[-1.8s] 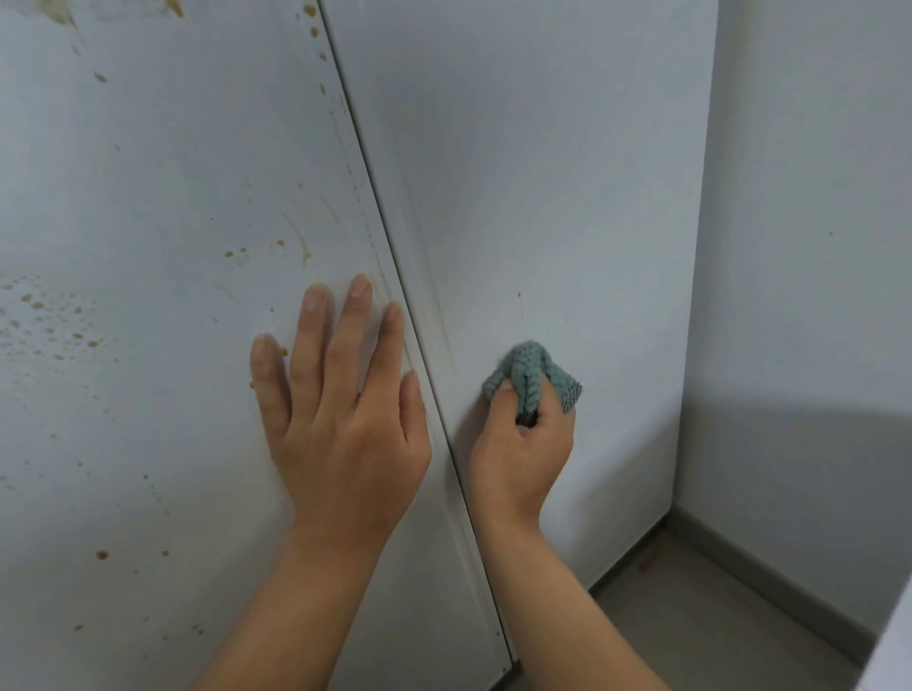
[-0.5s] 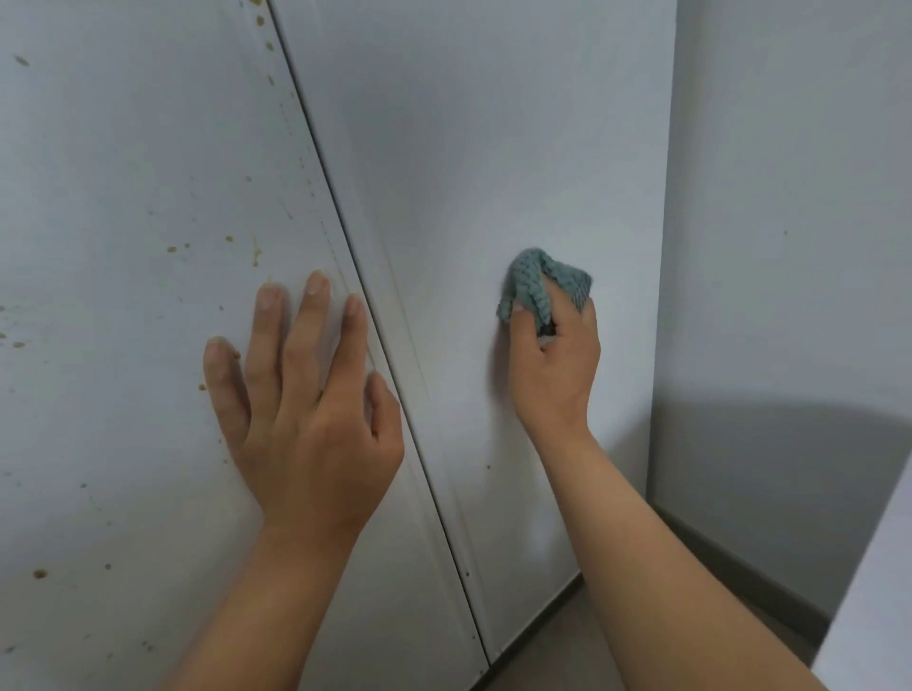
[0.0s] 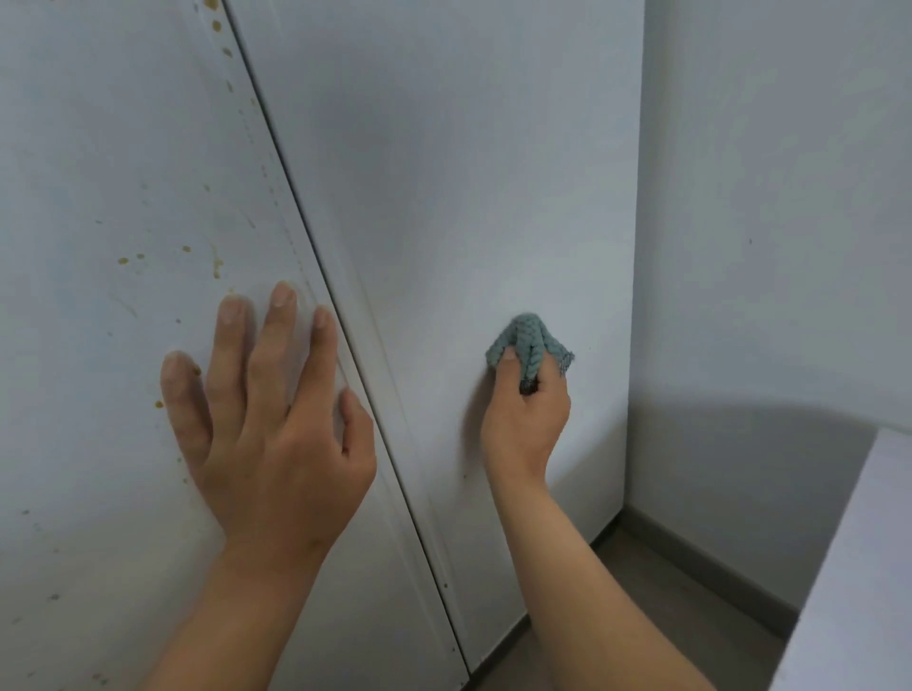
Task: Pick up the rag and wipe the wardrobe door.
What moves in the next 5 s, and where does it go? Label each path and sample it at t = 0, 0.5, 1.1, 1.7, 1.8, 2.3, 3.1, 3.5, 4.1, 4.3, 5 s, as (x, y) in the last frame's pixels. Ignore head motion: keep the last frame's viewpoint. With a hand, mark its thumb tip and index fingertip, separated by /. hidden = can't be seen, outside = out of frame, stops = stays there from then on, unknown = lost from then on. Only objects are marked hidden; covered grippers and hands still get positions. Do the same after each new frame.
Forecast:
teal woven rag: (529, 346) (597, 246) (604, 345) (619, 336) (629, 328) (613, 360) (616, 375) (612, 365) (566, 398) (572, 390) (514, 470)
left hand: (327, 379)/(305, 312) (333, 378)/(304, 311) (334, 376)/(304, 315) (338, 381)/(320, 328) (340, 383)/(321, 328) (339, 386)/(324, 330) (345, 388)/(324, 329) (347, 389)/(326, 329) (343, 400)/(325, 338) (322, 457)/(302, 390) (323, 486)/(303, 407)
right hand: (514, 356)/(515, 341) (583, 265)/(581, 250) (599, 345)/(598, 351) (622, 365)/(608, 340) (635, 352)/(623, 327) (620, 376)/(609, 368) (622, 403)/(640, 400) (614, 395)/(626, 386) (568, 417)/(578, 409) (574, 407)/(578, 403) (500, 499)/(506, 468)

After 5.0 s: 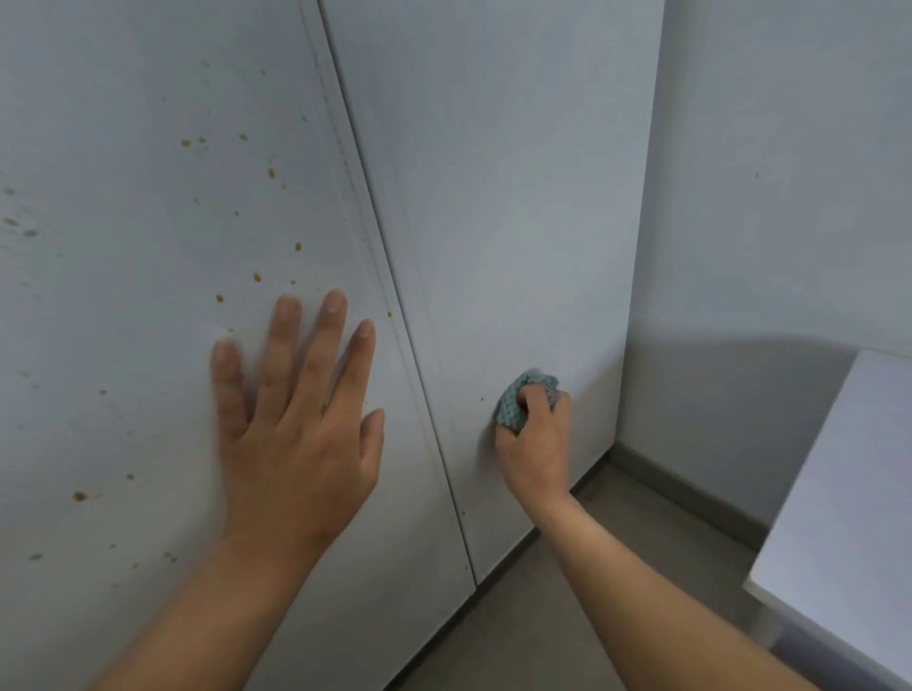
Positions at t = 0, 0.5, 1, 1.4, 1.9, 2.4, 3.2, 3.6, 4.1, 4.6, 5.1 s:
teal woven rag: (524, 398) (525, 356) (491, 396) (462, 402) (469, 406) (553, 397) (620, 346) (621, 347) (622, 394) (615, 448) (603, 457)
left hand: (359, 396)/(343, 316) (364, 392)/(340, 323) (366, 391)/(346, 327) (370, 389)/(352, 331) (370, 388)/(354, 335) (388, 401)/(373, 346) (406, 420)/(401, 360) (406, 418)/(402, 358) (407, 416)/(401, 360) (412, 416)/(407, 357) (402, 418)/(396, 363)
right hand: (511, 424)/(517, 396) (501, 372)/(508, 348) (468, 410)/(474, 387) (446, 417)/(455, 381) (454, 424)/(462, 386) (533, 394)/(533, 388) (608, 348)/(600, 351) (608, 347)/(607, 347) (617, 393)/(613, 392) (604, 464)/(610, 451) (589, 479)/(597, 461)

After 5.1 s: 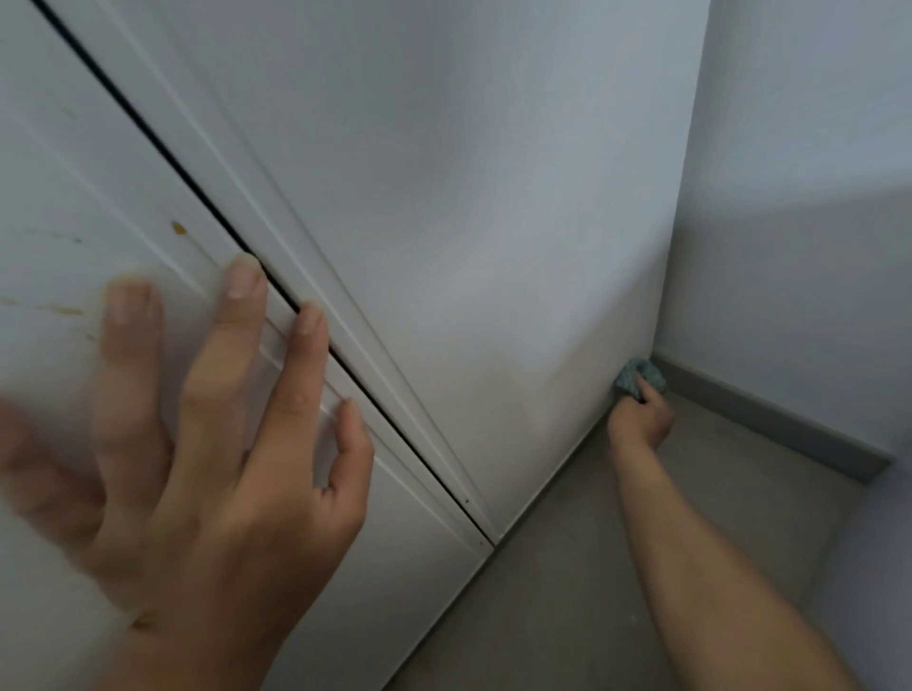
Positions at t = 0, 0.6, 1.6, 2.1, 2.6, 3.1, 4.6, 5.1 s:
teal woven rag: (640, 378) (605, 421) (569, 470) (532, 521) (626, 441) (650, 332) (553, 454) (547, 481)
left hand: (316, 410)/(277, 321) (335, 401)/(298, 308) (311, 410)/(288, 331) (315, 409)/(301, 333) (326, 411)/(313, 338) (345, 406)/(331, 330) (327, 401)/(316, 339) (328, 401)/(318, 341)
right hand: (623, 406)/(631, 381) (595, 449)/(600, 421) (552, 503)/(560, 471) (524, 559)/(526, 523) (612, 462)/(613, 439) (632, 368)/(637, 336) (540, 490)/(545, 450) (528, 498)/(539, 472)

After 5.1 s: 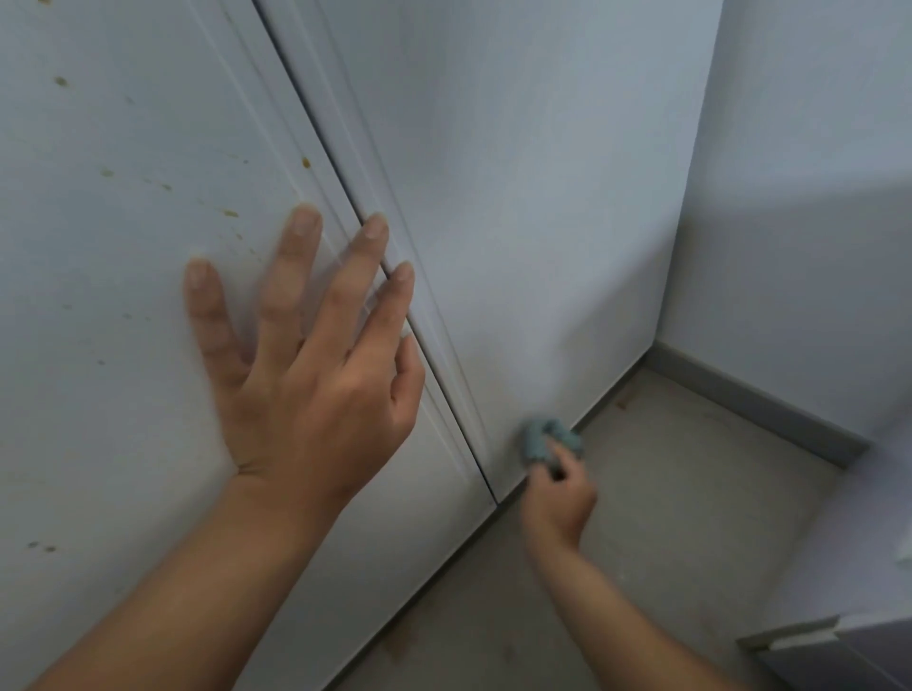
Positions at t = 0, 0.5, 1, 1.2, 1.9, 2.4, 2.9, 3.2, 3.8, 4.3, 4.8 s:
teal woven rag: (550, 442) (686, 257) (652, 296) (612, 328) (578, 370) (491, 441) (690, 246) (636, 290) (576, 343) (484, 342) (601, 431)
left hand: (384, 321)/(380, 271) (390, 322)/(384, 275) (389, 325)/(381, 277) (389, 323)/(381, 274) (387, 323)/(383, 275) (388, 324)/(385, 272) (391, 331)/(386, 282) (390, 333)/(382, 284) (391, 333)/(384, 283) (392, 330)/(385, 287) (413, 407)/(413, 372)
right hand: (532, 456)/(543, 434) (660, 283)/(671, 259) (630, 330)/(641, 297) (596, 367)/(606, 324) (565, 404)/(574, 366) (480, 470)/(481, 425) (661, 277)/(674, 245) (618, 327)/(624, 287) (562, 378)/(569, 338) (477, 379)/(464, 333) (587, 450)/(590, 431)

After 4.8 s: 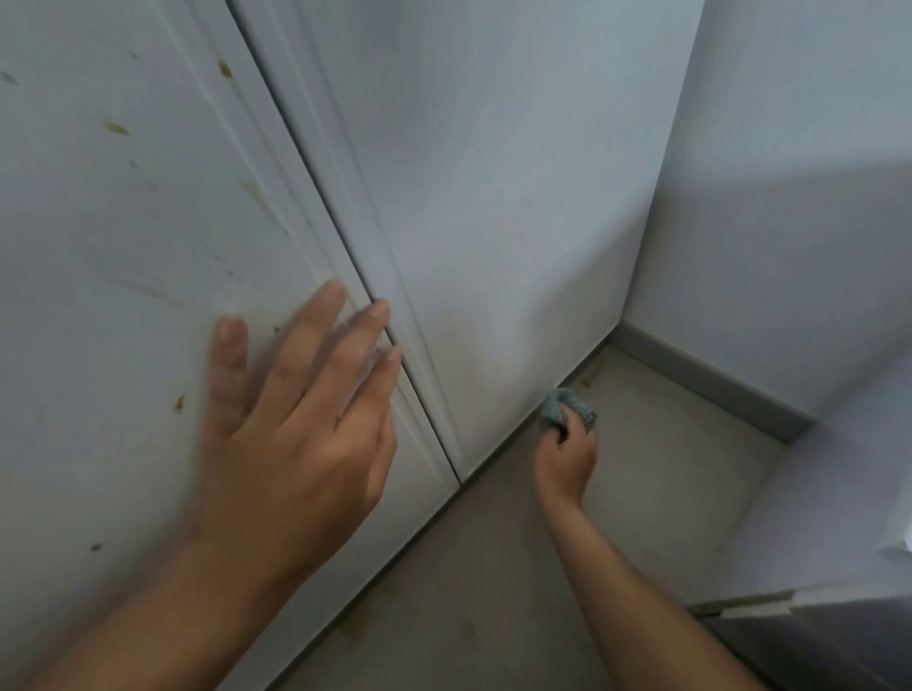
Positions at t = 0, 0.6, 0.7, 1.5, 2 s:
teal woven rag: (567, 410) (616, 350) (600, 364) (529, 437) (439, 528)
left hand: (372, 386)/(372, 347) (372, 403)/(382, 342) (376, 401)/(387, 345) (388, 376)/(388, 356) (361, 389)/(376, 371)
right hand: (553, 429)/(556, 410) (618, 368)/(620, 362) (601, 380)/(604, 373) (535, 466)/(528, 458) (448, 567)/(447, 564)

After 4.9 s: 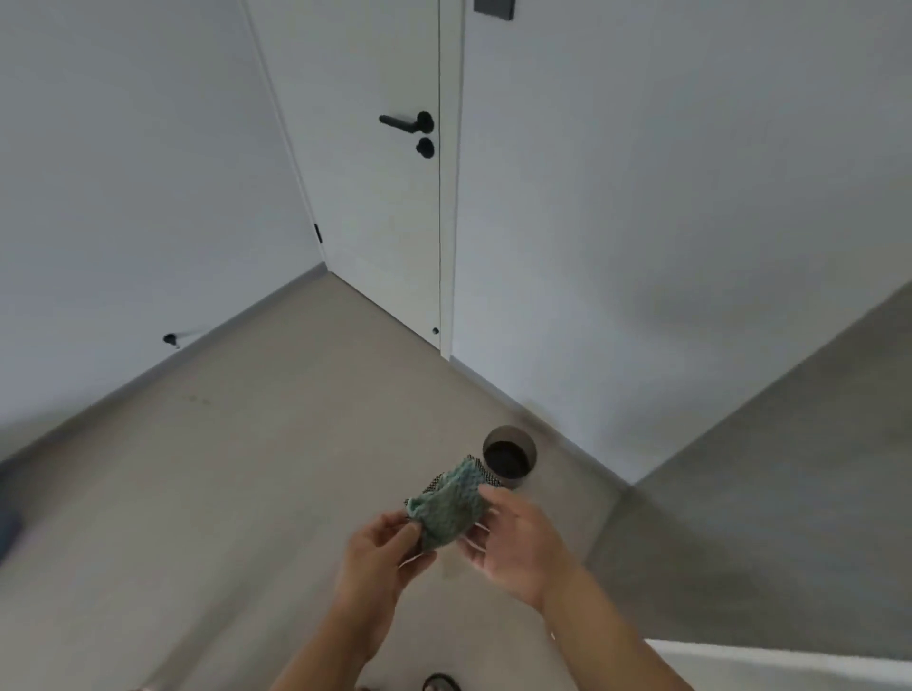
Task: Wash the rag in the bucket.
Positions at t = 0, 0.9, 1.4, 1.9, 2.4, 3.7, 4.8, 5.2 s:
teal woven rag: (452, 503) (502, 422) (499, 441) (498, 456) (510, 452) stops
left hand: (417, 533)/(424, 527) (484, 413)/(487, 412) (484, 438)/(487, 441) (482, 427)/(484, 430) (502, 447)/(505, 447) (500, 456)/(510, 451) (503, 451)/(501, 450) (507, 451)/(505, 457)
right hand: (473, 494)/(456, 496) (501, 421)/(504, 427) (501, 467)/(501, 467) (496, 458)/(498, 460) (512, 452)/(512, 449) (510, 451)/(506, 457) (501, 434)/(502, 441) (517, 434)/(506, 447)

